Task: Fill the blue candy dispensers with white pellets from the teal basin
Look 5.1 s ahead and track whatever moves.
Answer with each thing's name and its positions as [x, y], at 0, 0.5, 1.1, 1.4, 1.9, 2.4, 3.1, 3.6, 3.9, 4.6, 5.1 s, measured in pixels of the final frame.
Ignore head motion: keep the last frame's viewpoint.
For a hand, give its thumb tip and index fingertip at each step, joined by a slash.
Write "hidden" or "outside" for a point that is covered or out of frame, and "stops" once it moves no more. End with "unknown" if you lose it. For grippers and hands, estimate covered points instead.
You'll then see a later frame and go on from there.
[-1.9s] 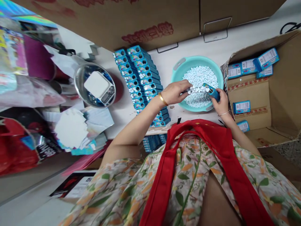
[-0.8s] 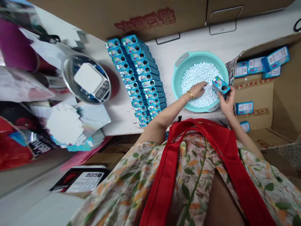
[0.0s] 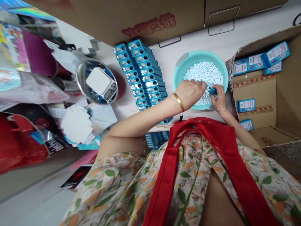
metal scoop: [205, 87] [195, 76] [203, 91] [203, 87] [196, 74] [205, 92] [206, 89] [211, 75] [169, 38] [192, 95] [207, 86]
blue candy dispenser: [212, 90] [216, 87] [220, 82] [211, 89] [213, 86] [212, 87] [210, 90] [211, 79] [168, 46] [162, 46] [162, 46]
blue candy dispenser: [240, 67] [240, 67] [240, 67] [240, 67] [240, 67] [240, 67] [240, 67] [240, 67] [240, 69] [245, 89] [221, 95]
left hand: [198, 90]/[201, 89] [189, 79]/[191, 78] [198, 94]/[201, 90] [196, 91]/[199, 87] [189, 76]/[192, 75] [200, 94]/[204, 91] [198, 89]/[200, 91] [200, 80]/[202, 73] [168, 48]/[165, 43] [186, 95]/[188, 95] [203, 89]/[206, 86]
right hand: [210, 95]/[210, 87] [216, 93]/[218, 86] [218, 90]/[224, 82] [212, 94]/[212, 87] [214, 92]/[216, 85] unknown

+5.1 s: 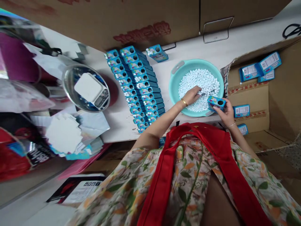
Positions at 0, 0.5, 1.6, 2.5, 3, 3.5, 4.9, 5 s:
metal scoop: [203, 92] [199, 93] [202, 94] [195, 80] [202, 94] [198, 93] stops
blue candy dispenser: [217, 103] [206, 94] [218, 88] [208, 92] [217, 85] [210, 90] [210, 88] [207, 90]
left hand: [200, 95]/[202, 92] [190, 95]/[193, 94] [196, 98]/[200, 95] [187, 83]/[190, 82] [195, 98]/[201, 95] [190, 98]/[194, 93] [190, 100]/[194, 95] [189, 98]/[193, 94]
right hand: [213, 108]/[220, 100] [206, 100]/[205, 92] [214, 95]/[222, 87] [208, 98]/[209, 90] [214, 92]/[220, 83] [210, 95]/[212, 87] [209, 93]/[211, 85] [208, 95]/[208, 87]

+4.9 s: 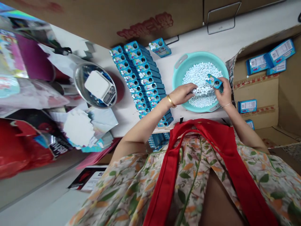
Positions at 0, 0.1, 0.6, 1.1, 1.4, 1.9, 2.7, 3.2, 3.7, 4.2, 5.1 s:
metal scoop: [201, 91] [201, 89] [206, 87] [182, 60] [157, 50] [164, 57] [207, 85] [195, 84] [204, 87] [199, 87] [204, 88]
blue candy dispenser: [215, 82] [211, 84] [209, 92] [189, 68] [166, 57] [167, 61] stops
blue candy dispenser: [247, 106] [247, 106] [247, 106] [247, 106] [246, 99] [254, 91] [222, 115] [216, 90] [212, 91] [210, 89] [224, 80]
left hand: [194, 95]/[197, 90] [192, 92]/[197, 88] [199, 93]/[200, 87] [185, 76]/[177, 70] [165, 67]/[154, 59] [170, 65]/[164, 59] [207, 89]/[208, 83] [191, 88]/[194, 81] [196, 88]/[199, 89] [193, 87]/[196, 87] [199, 92]/[201, 87]
right hand: [214, 88]/[216, 79] [212, 90]/[212, 82] [206, 95]/[207, 87] [244, 105]/[251, 89] [238, 105]/[249, 94] [272, 88]/[249, 82] [226, 116]/[222, 108] [215, 97]/[220, 89] [211, 97]/[212, 88] [213, 96]/[213, 87] [220, 91]/[228, 82]

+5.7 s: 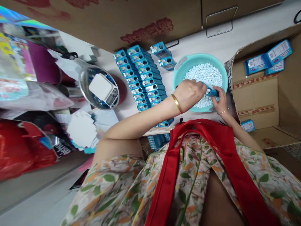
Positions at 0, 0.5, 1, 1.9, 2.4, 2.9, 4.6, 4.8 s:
metal scoop: [206, 90] [198, 80] [203, 94] [192, 86] [206, 94] [202, 89] [166, 57] [159, 56]
blue candy dispenser: [212, 92] [215, 87] [218, 82] [215, 85] [220, 79] [209, 89] [168, 63] [164, 62]
blue candy dispenser: [248, 126] [248, 126] [248, 126] [248, 126] [248, 126] [248, 126] [268, 92] [237, 93]
left hand: [199, 90]/[202, 92] [194, 82]/[197, 82] [196, 96]/[200, 93] [185, 86]/[187, 87] [201, 97]/[204, 93] [193, 90]/[197, 89] [167, 65]/[163, 60] [169, 60]/[165, 58]
right hand: [211, 96]/[212, 88] [216, 95]/[220, 87] [217, 91]/[221, 83] [217, 93]/[219, 84] [219, 89]/[225, 78] [212, 96]/[212, 87] [263, 95]/[263, 86] [249, 93]/[232, 90]

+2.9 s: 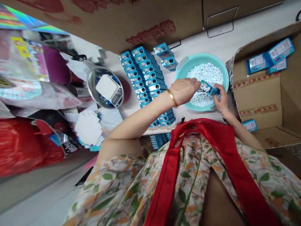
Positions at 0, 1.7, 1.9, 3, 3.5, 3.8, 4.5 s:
metal scoop: [203, 88] [168, 58] [161, 56] [208, 88] [199, 89] [205, 90] [207, 88]
blue candy dispenser: [210, 89] [170, 63] [167, 62] stops
blue candy dispenser: [250, 126] [269, 90] [238, 90] [218, 105] [211, 90] [209, 91] [223, 81]
left hand: [194, 89]/[198, 88] [169, 65]/[166, 60] [171, 60]/[168, 58] [207, 89]/[209, 85] [192, 91]/[195, 88] [197, 89]/[199, 91] [201, 91]/[206, 89]
right hand: [213, 95]/[213, 86] [264, 93]/[265, 85] [250, 91]/[233, 88] [221, 109]/[222, 101] [212, 96]/[213, 89] [211, 97]/[209, 89] [220, 90]/[227, 82]

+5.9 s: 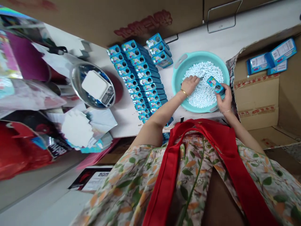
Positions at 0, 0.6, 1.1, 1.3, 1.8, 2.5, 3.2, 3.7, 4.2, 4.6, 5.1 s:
metal scoop: [200, 79] [203, 95] [208, 91] [202, 77] [203, 89] [201, 89] [208, 91] [157, 59] [186, 74] [193, 85] [206, 93]
blue candy dispenser: [216, 85] [218, 82] [211, 91] [211, 88] [217, 80] [211, 86] [204, 95] [161, 68] [165, 68] stops
blue candy dispenser: [283, 50] [283, 50] [283, 50] [283, 50] [283, 50] [283, 50] [283, 50] [282, 50] [259, 74] [232, 101] [222, 105]
left hand: [193, 81]/[196, 80] [196, 98]/[199, 93] [201, 92]/[204, 90] [193, 82]/[195, 80] [199, 93]/[203, 90] [194, 91]/[197, 88] [199, 98]/[199, 90] [161, 70]/[154, 64] [177, 81]/[178, 75] [188, 90]/[191, 89] [204, 96]/[208, 91]
right hand: [216, 94]/[219, 85] [217, 90]/[221, 81] [211, 96]/[210, 87] [213, 95]/[213, 86] [216, 89]/[220, 80] [214, 94]/[213, 84] [204, 99]/[204, 91] [266, 56]/[297, 50] unknown

